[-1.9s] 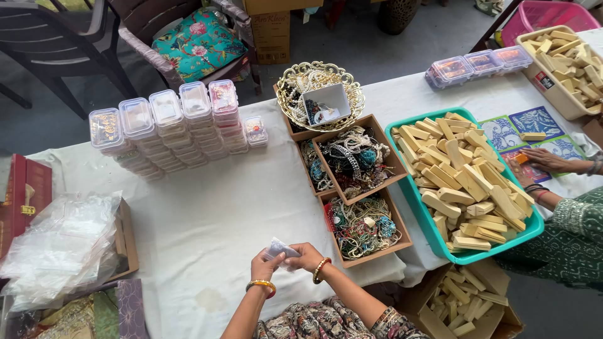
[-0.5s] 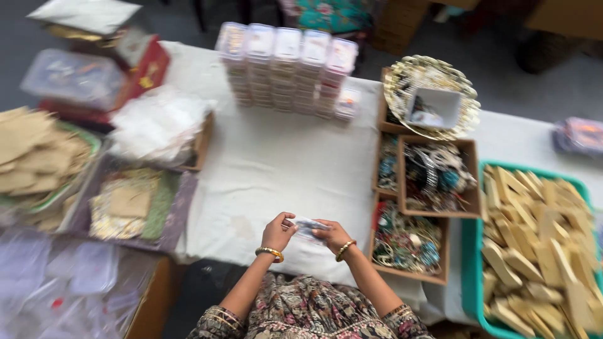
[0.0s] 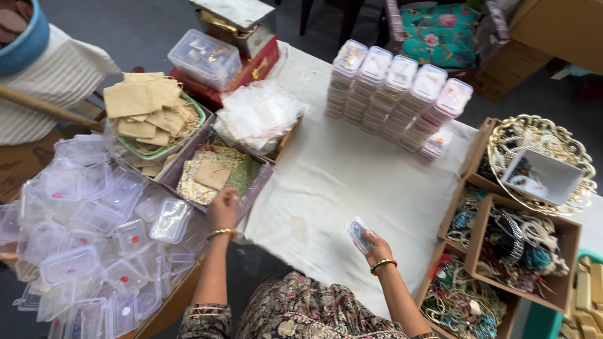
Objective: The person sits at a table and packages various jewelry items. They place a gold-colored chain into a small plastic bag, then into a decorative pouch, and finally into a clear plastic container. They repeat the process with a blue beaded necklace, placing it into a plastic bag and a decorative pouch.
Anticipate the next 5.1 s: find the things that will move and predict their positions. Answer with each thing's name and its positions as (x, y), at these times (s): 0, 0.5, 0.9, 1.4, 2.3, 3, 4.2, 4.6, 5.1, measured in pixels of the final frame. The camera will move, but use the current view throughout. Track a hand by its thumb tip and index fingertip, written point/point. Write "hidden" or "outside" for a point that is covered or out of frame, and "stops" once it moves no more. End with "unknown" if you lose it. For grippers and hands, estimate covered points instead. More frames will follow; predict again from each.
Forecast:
small plastic bag of blue beads: (359, 235) (342, 221) (340, 220) (339, 218) (386, 258) (379, 260) (398, 263) hidden hidden
gold and silver patterned pouch: (200, 183) (200, 183) (200, 170) (207, 169) (350, 196) (350, 205) (369, 228) (363, 232) (362, 235)
small tan burlap pouch: (212, 174) (206, 165) hidden hidden (231, 149) stops
left hand: (235, 197)/(235, 191) (203, 174)/(206, 159) (208, 181)/(212, 169) (226, 162)/(225, 157) (347, 234)/(353, 227) (366, 228)/(365, 226) (394, 263)/(395, 260) (386, 262)/(393, 257) (356, 263)/(365, 254)
right hand: (367, 230)/(362, 228) (345, 217)/(344, 213) (343, 218)/(344, 214) (342, 216)/(342, 212) (391, 260)/(392, 255) (383, 261)/(382, 253) (390, 259)/(392, 250) (388, 257)/(387, 249) (393, 258)/(393, 250)

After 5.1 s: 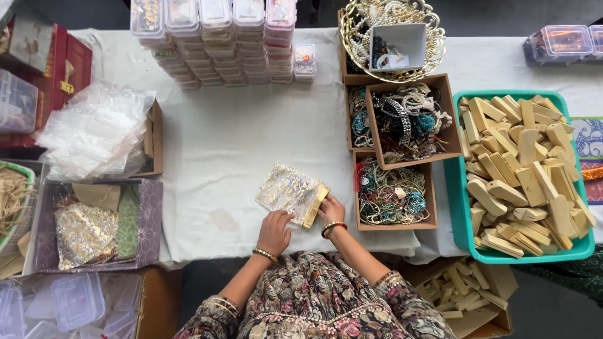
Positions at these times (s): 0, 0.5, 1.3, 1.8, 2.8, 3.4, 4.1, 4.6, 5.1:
left hand: (288, 228)/(292, 216) (284, 234)/(290, 219) (281, 233)/(291, 219) (260, 203)/(266, 197) (267, 196)/(259, 196) (281, 195)/(279, 182) (285, 197)/(290, 185) (277, 189)/(283, 186) (277, 195)/(276, 185)
right hand: (325, 199)/(322, 191) (313, 179)/(303, 181) (298, 182)/(297, 183) (290, 231)/(286, 199) (307, 195)/(315, 194) (306, 187)/(313, 181) (294, 203)/(293, 202) (295, 210)/(292, 201) (295, 200)/(292, 193)

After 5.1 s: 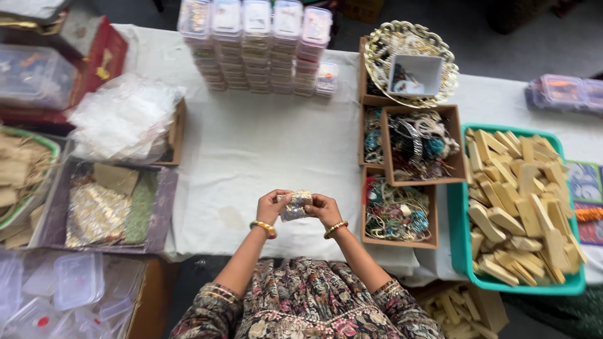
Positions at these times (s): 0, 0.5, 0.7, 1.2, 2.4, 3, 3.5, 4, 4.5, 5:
gold and silver patterned pouch: (296, 204) (286, 207) (289, 198) (281, 195) (312, 188) (292, 181) stops
small clear lidded plastic container: hidden hidden (2, 282) (2, 282) (227, 166) (283, 172) (286, 179) stops
left hand: (291, 198)/(290, 189) (193, 209)/(193, 204) (75, 272)/(42, 278) (41, 286)/(7, 279) (226, 156)/(224, 153) (277, 158)/(281, 147) (281, 193)/(285, 175) (278, 192)/(285, 179) (283, 196)/(287, 182) (278, 186)/(282, 173)
right hand: (306, 206)/(304, 199) (293, 207)/(292, 202) (297, 201)/(297, 195) (289, 195)/(288, 190) (320, 193)/(322, 187) (300, 182)/(302, 176) (296, 186)/(300, 179) (291, 199)/(288, 187) (291, 207)/(291, 183) (299, 205)/(295, 190)

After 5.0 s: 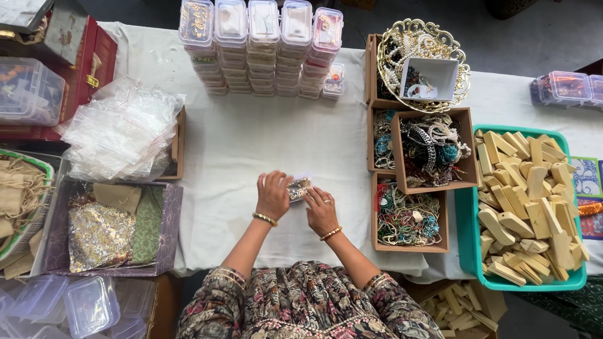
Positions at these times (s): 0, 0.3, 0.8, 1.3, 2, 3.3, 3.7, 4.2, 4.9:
small clear lidded plastic container: (297, 189) (298, 187) (299, 190) (302, 187) (344, 77) (351, 75) stops
left hand: (286, 191)/(290, 177) (294, 211)/(295, 195) (290, 194)/(295, 186) (292, 196)/(287, 168) (291, 224)/(285, 179) (284, 216)/(282, 181) (288, 218)/(287, 192) (291, 220)/(288, 198) (291, 224)/(290, 197)
right hand: (308, 209)/(304, 195) (320, 202)/(318, 187) (309, 200)/(301, 183) (301, 197)/(314, 181) (350, 85)/(355, 81) (440, 194)/(439, 191) (415, 171)/(411, 169) (430, 169)/(435, 162) (405, 193)/(410, 192)

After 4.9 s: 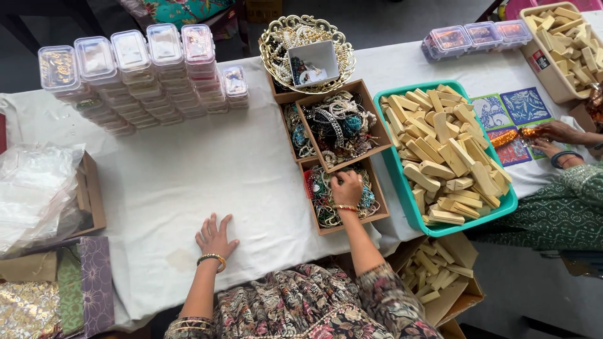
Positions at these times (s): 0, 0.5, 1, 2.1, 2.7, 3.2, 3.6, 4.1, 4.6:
white beaded necklace: (336, 178) (309, 192) (243, 169) (271, 200) (268, 206) (271, 209) (273, 211) (268, 207) (264, 204)
left hand: (238, 242)/(230, 216) (311, 203)/(307, 175) (241, 171)/(247, 162) (263, 196)/(274, 206) (265, 203)/(265, 203) (260, 204)/(259, 201) (275, 216)/(263, 197) (275, 221)/(268, 201) (268, 219)/(271, 209)
right hand: (334, 176)/(338, 175) (312, 192)/(310, 188) (288, 205)/(285, 198) (278, 193)/(275, 191) (276, 205)/(269, 198) (278, 197)/(262, 195) (277, 197)/(263, 194) (272, 200)/(256, 199) (273, 196)/(256, 194)

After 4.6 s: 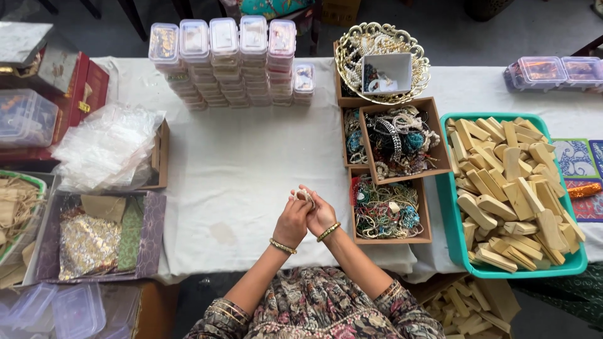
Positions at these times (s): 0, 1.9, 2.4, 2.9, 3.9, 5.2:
white beaded necklace: (305, 198) (251, 203) (257, 202) (247, 203) (263, 209) (299, 225)
right hand: (315, 191)/(299, 186) (252, 190)/(242, 192) (257, 190)/(248, 191) (248, 188)/(237, 190) (264, 196)/(255, 196) (304, 212)/(294, 211)

